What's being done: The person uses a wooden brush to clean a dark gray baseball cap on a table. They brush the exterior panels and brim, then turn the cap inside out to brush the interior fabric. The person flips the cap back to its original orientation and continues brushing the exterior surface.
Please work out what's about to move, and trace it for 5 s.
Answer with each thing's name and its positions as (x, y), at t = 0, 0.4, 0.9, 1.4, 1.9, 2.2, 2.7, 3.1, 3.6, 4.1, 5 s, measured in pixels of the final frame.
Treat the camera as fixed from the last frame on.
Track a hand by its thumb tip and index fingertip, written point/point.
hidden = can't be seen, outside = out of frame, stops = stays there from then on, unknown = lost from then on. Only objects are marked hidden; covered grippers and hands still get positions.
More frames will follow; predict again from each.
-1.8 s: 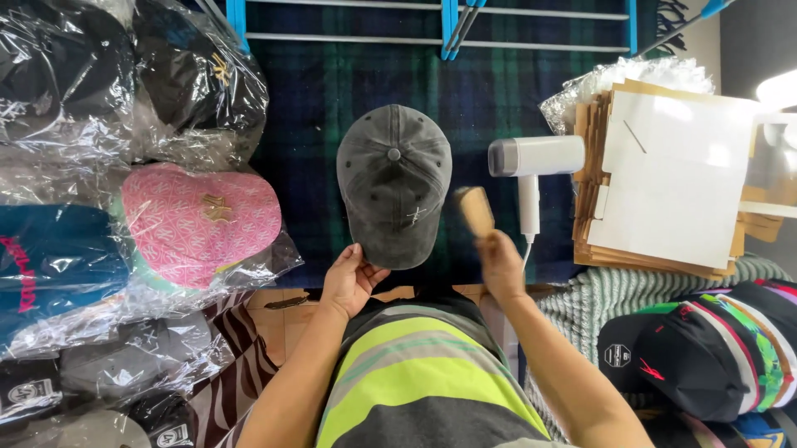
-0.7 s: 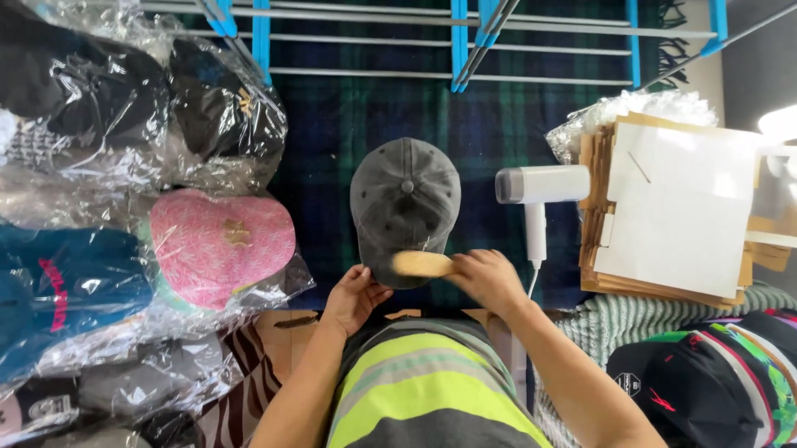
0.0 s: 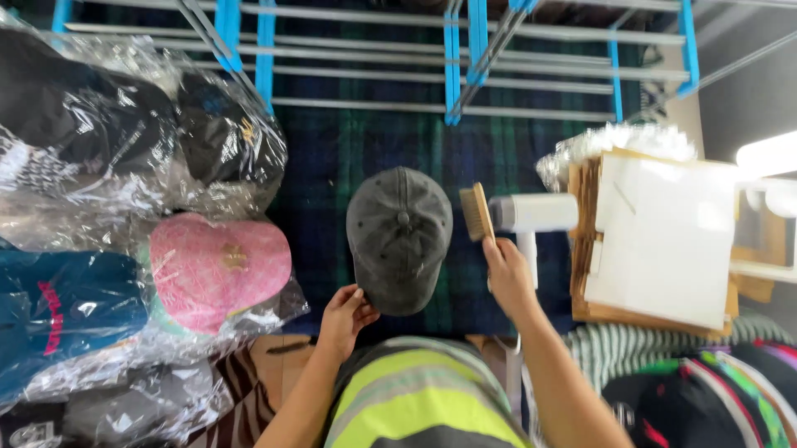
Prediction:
wooden brush: (479, 217) (435, 235) (468, 195) (463, 246) (408, 298) (416, 315) (453, 250) (455, 192) (465, 244) (446, 184) (444, 181)
left hand: (359, 291)/(363, 289) (363, 221)/(349, 196) (356, 220)/(345, 197) (354, 280)/(352, 267) (366, 290)/(364, 282) (374, 287)/(371, 285) (368, 290)/(369, 284) (366, 291)/(367, 285) (366, 289)/(365, 287) (365, 294)/(364, 293) (368, 291)/(371, 288)
right hand: (489, 239)/(485, 247) (450, 265)/(458, 257) (479, 218)/(470, 231) (469, 271)/(466, 274) (451, 253)/(450, 252) (441, 318)/(438, 298) (484, 284)/(481, 257) (477, 225)/(469, 209) (466, 293)/(480, 263) (475, 213)/(465, 195) (462, 208)/(462, 192)

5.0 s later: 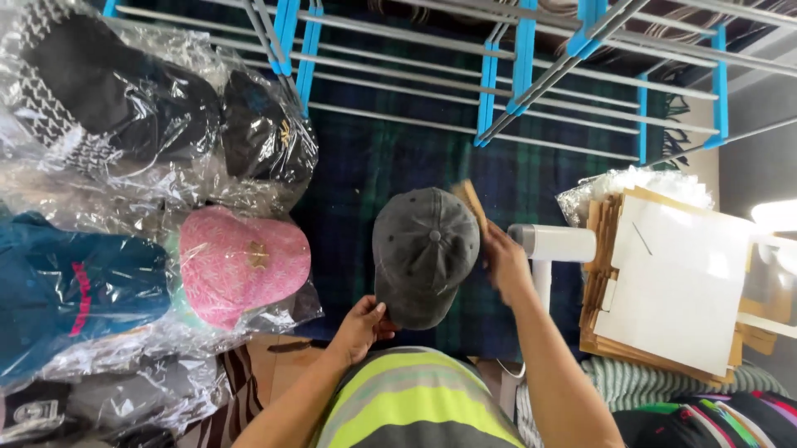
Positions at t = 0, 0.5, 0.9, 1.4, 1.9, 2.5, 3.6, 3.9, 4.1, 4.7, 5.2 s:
wooden brush: (473, 208) (432, 242) (457, 224) (434, 175) (385, 195) (378, 259) (397, 311) (429, 323) (515, 303) (500, 273) (488, 212)
left hand: (383, 305)/(386, 303) (450, 288)/(447, 276) (427, 257)/(433, 227) (419, 182)/(415, 184) (365, 206)/(365, 208) (364, 286)/(362, 262) (333, 307)/(373, 301) (378, 302)/(382, 304) stops
right hand: (488, 237)/(488, 220) (446, 306)/(453, 279) (426, 281)/(425, 271) (424, 271)/(424, 262) (447, 237)/(452, 225) (446, 235)/(455, 211) (422, 331)/(425, 322) (445, 336)/(451, 326) (518, 329)/(528, 322) (500, 299)/(485, 305) (492, 234)/(488, 247)

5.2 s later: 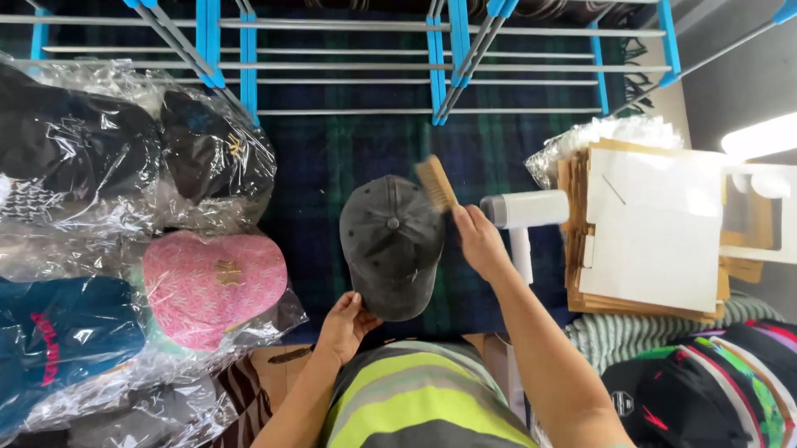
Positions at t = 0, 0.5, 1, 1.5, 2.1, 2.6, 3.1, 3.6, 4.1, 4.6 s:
dark gray baseball cap: (391, 246) (392, 245) (393, 242) (388, 152) (385, 141) (357, 254) (392, 249) (404, 264) (392, 267) (413, 268)
wooden brush: (438, 188) (478, 242) (456, 236) (456, 236) (456, 236) (456, 236) (456, 236) (471, 261) (457, 255) (358, 272)
left hand: (358, 295)/(364, 297) (342, 280)/(350, 280) (345, 221)/(342, 212) (343, 117)/(337, 124) (361, 132)/(347, 124) (410, 232)/(402, 220) (369, 301)/(352, 289) (363, 294)/(361, 283) (357, 266)/(332, 248) (372, 293)/(352, 265)
right hand: (457, 209)/(457, 223) (482, 271)/(488, 263) (433, 213)/(439, 200) (427, 114)/(432, 115) (428, 134)/(440, 115) (390, 305)/(403, 232) (421, 264)/(423, 250) (483, 280)/(495, 254) (475, 291)/(490, 278) (391, 293)/(395, 272)

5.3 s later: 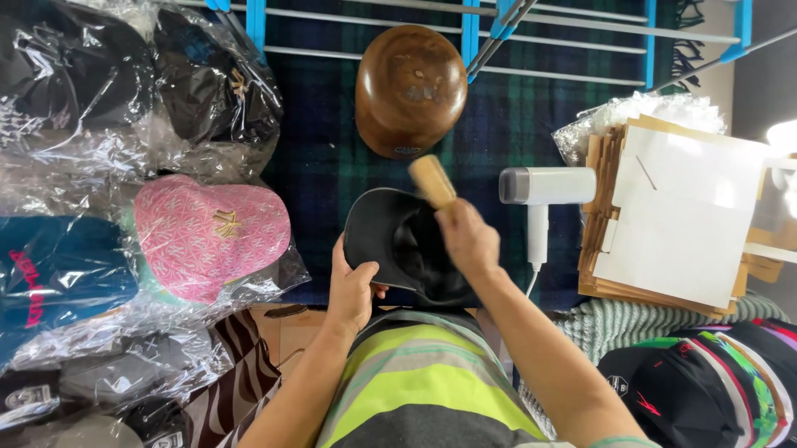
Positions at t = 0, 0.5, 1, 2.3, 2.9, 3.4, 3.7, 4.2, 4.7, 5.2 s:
dark gray baseball cap: (408, 244) (416, 246) (425, 239) (413, 229) (394, 221) (376, 221) (402, 227) (393, 236) (409, 225) (405, 219)
wooden brush: (435, 185) (415, 218) (389, 239) (388, 273) (448, 267) (427, 255) (402, 249) (414, 266) (432, 236) (499, 235)
left hand: (375, 264)/(344, 232) (379, 263)/(350, 230) (381, 268)/(354, 236) (352, 233)/(365, 223) (329, 237)/(335, 223) (330, 242)/(326, 224) (346, 247)/(346, 228) (344, 243)/(345, 227) (355, 229)/(356, 213) (368, 195)/(369, 178)
right hand: (437, 212)/(451, 211) (426, 239)/(434, 237) (412, 254)/(414, 252) (413, 278)/(410, 261) (456, 280)/(464, 276) (435, 264)/(438, 262) (412, 267)/(406, 259) (426, 271)/(429, 265) (441, 257)/(447, 249) (476, 250)/(489, 243)

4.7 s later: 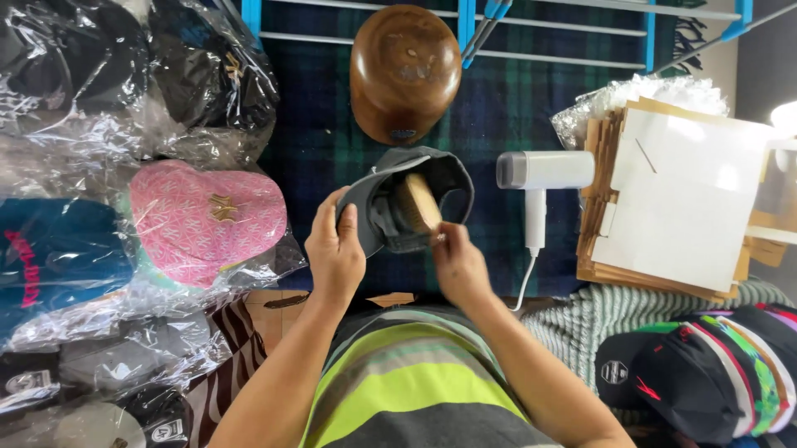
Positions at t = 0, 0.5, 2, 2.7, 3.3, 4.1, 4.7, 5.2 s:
dark gray baseball cap: (401, 202) (397, 196) (397, 180) (402, 178) (423, 179) (419, 172) (410, 194) (376, 185)
wooden brush: (421, 207) (476, 197) (389, 226) (410, 240) (413, 241) (428, 224) (404, 245) (489, 184)
left hand: (347, 206)/(347, 191) (359, 172)/(360, 155) (359, 197)/(357, 173) (372, 168)/(365, 146) (401, 157)/(401, 140) (391, 165)/(392, 147) (379, 176)/(383, 159) (336, 194)/(332, 177)
right hand: (436, 239)/(441, 231) (469, 229)/(482, 222) (411, 261)/(407, 244) (430, 267)/(426, 249) (432, 260)/(429, 243) (445, 243)/(442, 241) (433, 265)/(427, 253) (475, 220)/(494, 233)

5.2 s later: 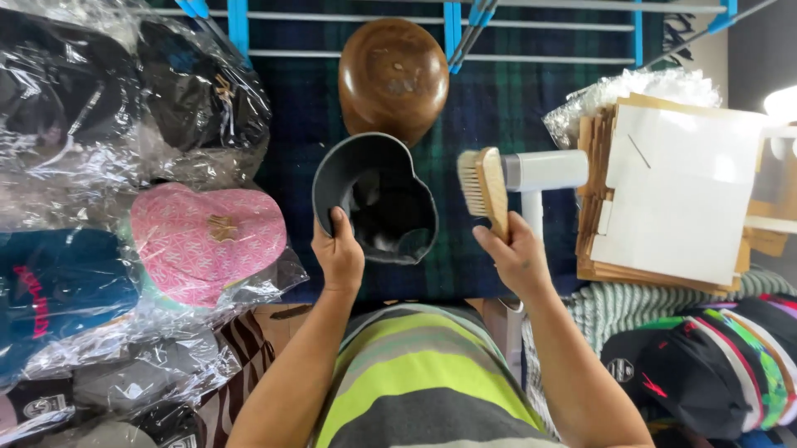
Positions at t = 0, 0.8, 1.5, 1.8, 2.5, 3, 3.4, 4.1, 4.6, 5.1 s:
dark gray baseball cap: (375, 199) (404, 235) (399, 212) (411, 215) (412, 236) (415, 222) (419, 226) (408, 232) (413, 227) (403, 239)
wooden brush: (487, 193) (369, 179) (446, 215) (396, 234) (424, 210) (398, 237) (398, 229) (439, 218) (391, 237) (418, 232)
left hand: (336, 210)/(332, 193) (347, 258)/(351, 232) (362, 245)/(354, 230) (365, 249)/(359, 237) (360, 254)/(355, 239) (361, 242)/(358, 227) (365, 248)/(362, 232) (359, 243)/(356, 227) stops
right hand: (474, 229)/(494, 242) (410, 197)/(418, 192) (467, 244)/(466, 241) (415, 252)/(419, 250) (441, 234)/(442, 227) (427, 266)/(419, 260) (426, 256)/(426, 246) (456, 241)/(464, 241) (418, 268)/(417, 257) (443, 256)/(445, 240)

